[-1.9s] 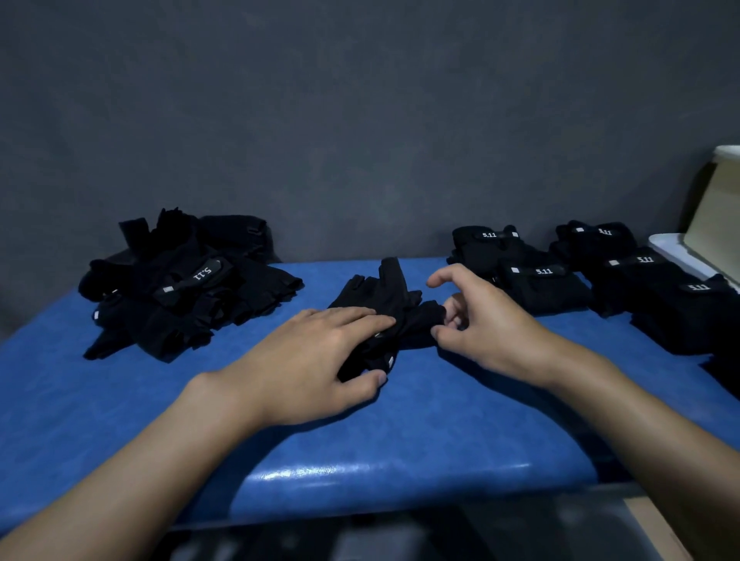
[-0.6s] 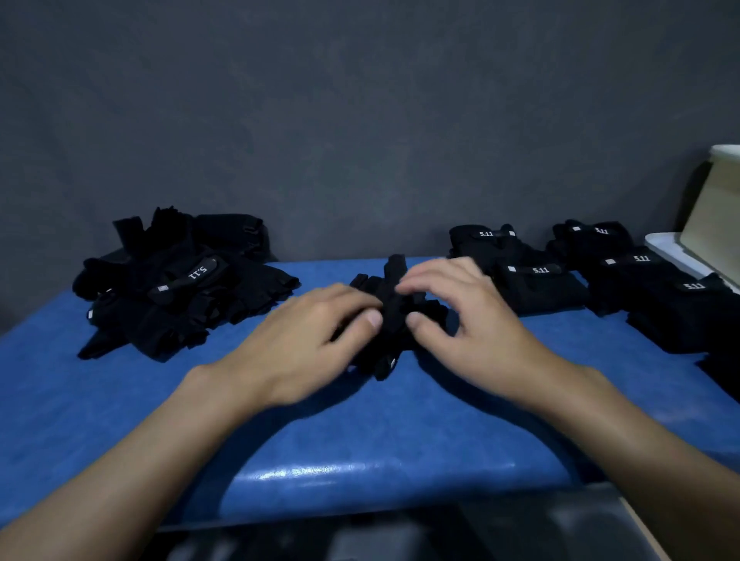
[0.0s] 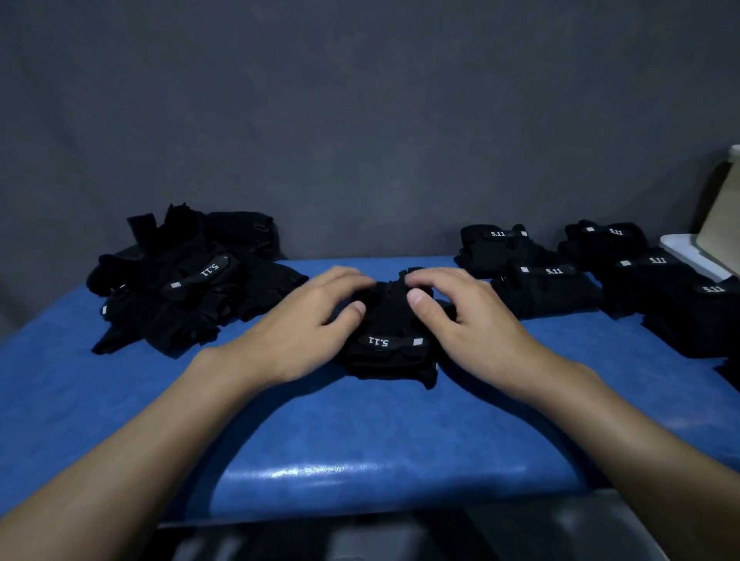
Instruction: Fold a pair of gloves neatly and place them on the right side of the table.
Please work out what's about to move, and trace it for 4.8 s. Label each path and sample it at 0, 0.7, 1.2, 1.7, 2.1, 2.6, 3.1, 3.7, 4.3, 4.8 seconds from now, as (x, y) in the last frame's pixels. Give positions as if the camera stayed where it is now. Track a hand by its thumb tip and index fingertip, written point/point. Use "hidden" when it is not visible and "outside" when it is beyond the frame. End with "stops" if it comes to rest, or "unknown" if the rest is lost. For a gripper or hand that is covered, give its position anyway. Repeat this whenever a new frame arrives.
pair of black fingerless gloves: (390, 327) (385, 330) (384, 328) (395, 327) (394, 348) (388, 349) (390, 339) (388, 329) (389, 322) (388, 314)
left hand: (363, 305)/(378, 284) (367, 332)/(364, 298) (376, 392)/(398, 331) (366, 334)/(377, 307) (378, 319)/(385, 317) (366, 335)/(366, 306) (365, 336)/(363, 290) (361, 317)/(357, 279) (352, 298)/(370, 269) (355, 299)/(355, 256)
right hand: (408, 288)/(401, 283) (402, 383)/(388, 310) (413, 366)/(396, 320) (419, 362)/(397, 298) (417, 381)/(410, 341) (412, 342)/(405, 327) (416, 331)/(412, 305) (413, 317)/(408, 281) (422, 313)/(405, 275) (412, 307)/(408, 262)

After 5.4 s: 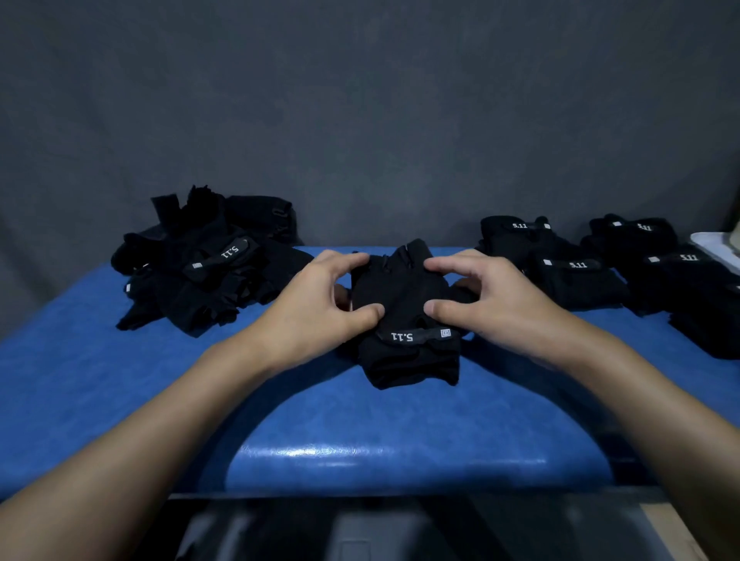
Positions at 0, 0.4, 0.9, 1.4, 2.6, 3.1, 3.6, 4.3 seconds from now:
left hand: (383, 301)/(369, 246) (383, 300)/(365, 259) (407, 389)/(417, 333) (400, 361)/(416, 319) (373, 294)/(390, 270) (377, 315)/(378, 293) (378, 322)/(380, 291) (384, 332)/(380, 305)
right hand: (419, 302)/(418, 259) (429, 300)/(418, 270) (434, 385)/(415, 332) (434, 351)/(416, 318) (426, 293)/(425, 258) (410, 323)/(411, 278) (414, 325)/(400, 281) (425, 346)/(419, 294)

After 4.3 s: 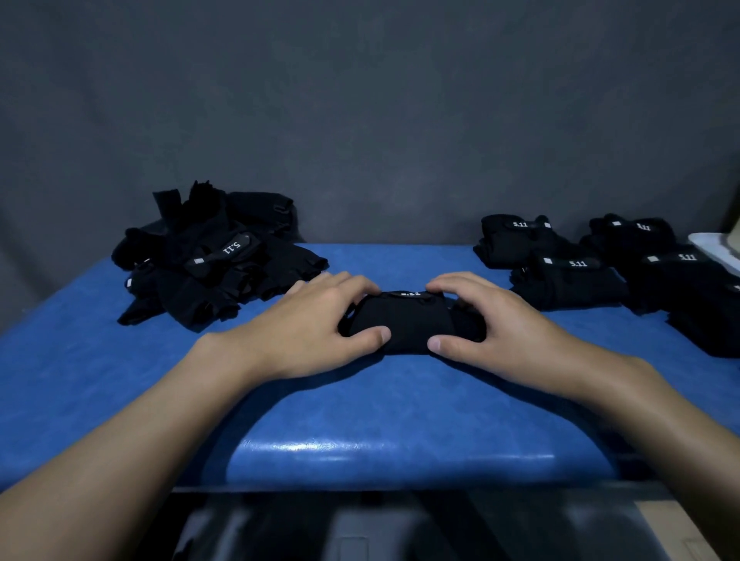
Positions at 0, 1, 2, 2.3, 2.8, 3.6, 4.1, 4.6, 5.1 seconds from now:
pair of black fingerless gloves: (408, 323) (604, 331) (602, 318) (605, 318) (579, 313) stops
black fingerless glove: (213, 236) (213, 236) (213, 236) (213, 236) (213, 236) (213, 236) (224, 242) (243, 235) (364, 282)
left hand: (386, 329)/(382, 302) (601, 347)/(560, 298) (602, 333)/(550, 292) (608, 332)/(556, 284) (525, 298)/(487, 251) (202, 260)/(204, 234) (210, 266)/(203, 234) (230, 264)/(214, 222) (329, 269)/(330, 239)
right hand: (426, 342)/(420, 291) (629, 356)/(616, 279) (627, 336)/(626, 264) (632, 335)/(637, 262) (555, 301)/(556, 244) (261, 284)/(255, 251) (244, 265)/(244, 243) (272, 245)/(259, 221) (408, 292)/(399, 263)

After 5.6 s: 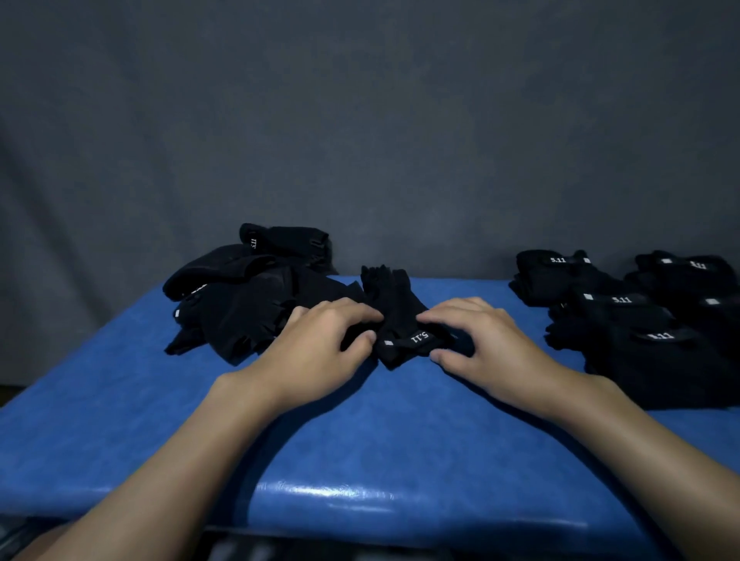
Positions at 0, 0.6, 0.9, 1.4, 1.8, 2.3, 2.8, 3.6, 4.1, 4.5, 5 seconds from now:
black fingerless glove: (399, 320) (401, 321) (415, 327) (415, 313) (420, 322) (438, 367) (443, 368) (446, 362) stops
left hand: (373, 332)/(385, 311) (372, 325)/(382, 320) (397, 316)/(399, 295) (396, 315)/(370, 260) (383, 279)/(347, 236) (422, 351)/(408, 336) (430, 362)/(417, 326) (451, 393)/(432, 329) (434, 397)/(423, 323) (455, 398)/(443, 335) (448, 395)/(439, 341)
right hand: (429, 351)/(414, 319) (413, 359)/(406, 317) (408, 346)/(407, 321) (440, 291)/(439, 295) (458, 287)/(467, 281) (448, 365)/(455, 336) (444, 398)/(425, 320) (457, 395)/(449, 300) (469, 401)/(453, 306) (485, 418)/(485, 386) (479, 398)/(496, 384)

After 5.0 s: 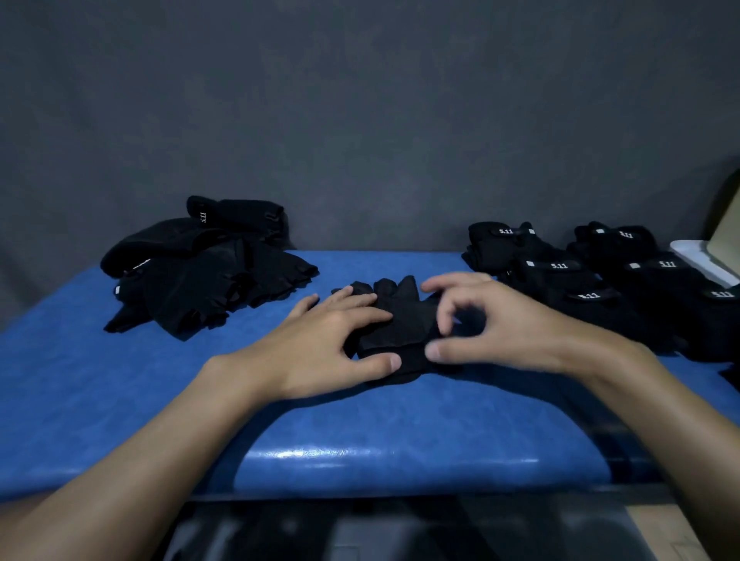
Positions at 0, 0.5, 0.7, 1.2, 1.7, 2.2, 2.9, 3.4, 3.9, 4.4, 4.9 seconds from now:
black fingerless glove: (399, 326) (393, 326) (392, 326) (381, 325) (368, 334) stops
black fingerless glove: (156, 241) (156, 241) (156, 241) (156, 241) (156, 241) (156, 241) (156, 241) (147, 249) (147, 250) (193, 217) (242, 273)
left hand: (397, 356)/(393, 309) (383, 347)/(369, 292) (382, 347)/(368, 288) (344, 307)/(349, 284) (257, 291)/(253, 273) (248, 291)/(242, 263) (194, 251)/(185, 229) (185, 256)/(179, 244) (188, 258)/(177, 255) (201, 232)/(212, 186) (201, 256)/(226, 246)
right hand: (427, 358)/(443, 344) (405, 351)/(398, 278) (413, 364)/(404, 280) (387, 341)/(378, 282) (296, 293)/(290, 262) (282, 279)/(285, 273) (251, 277)/(240, 247) (238, 279)/(231, 252) (243, 279)/(235, 251) (276, 221)/(278, 183) (267, 263)/(262, 248)

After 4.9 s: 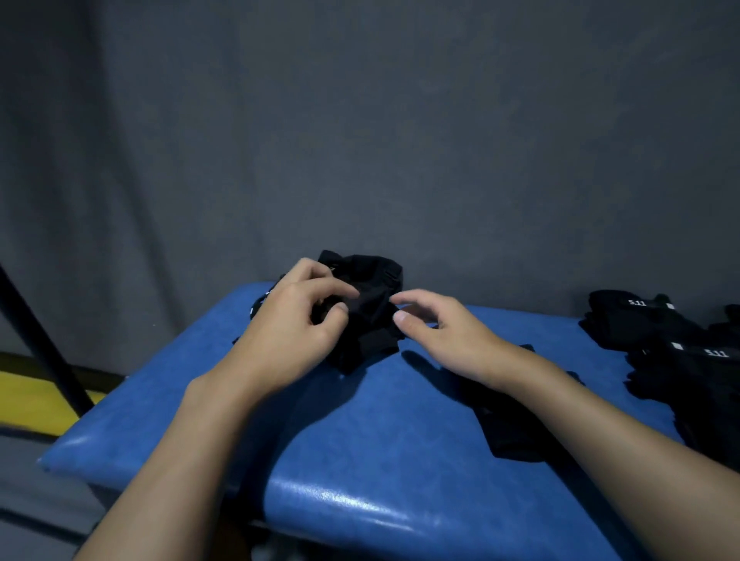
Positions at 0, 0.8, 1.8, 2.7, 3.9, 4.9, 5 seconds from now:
black fingerless glove: (361, 318) (366, 325) (426, 399) (430, 406) (435, 404) (431, 409) (431, 409)
left hand: (344, 304)/(363, 296) (340, 295)/(347, 271) (455, 403)/(451, 334) (445, 415)/(417, 342) (403, 386)/(396, 346) (308, 336)/(300, 304) (306, 322)/(301, 284)
right hand: (393, 314)/(386, 298) (402, 310)/(382, 293) (490, 404)/(482, 367) (472, 429)/(471, 408) (433, 435)/(409, 364) (325, 333)/(323, 313) (321, 324)/(315, 309)

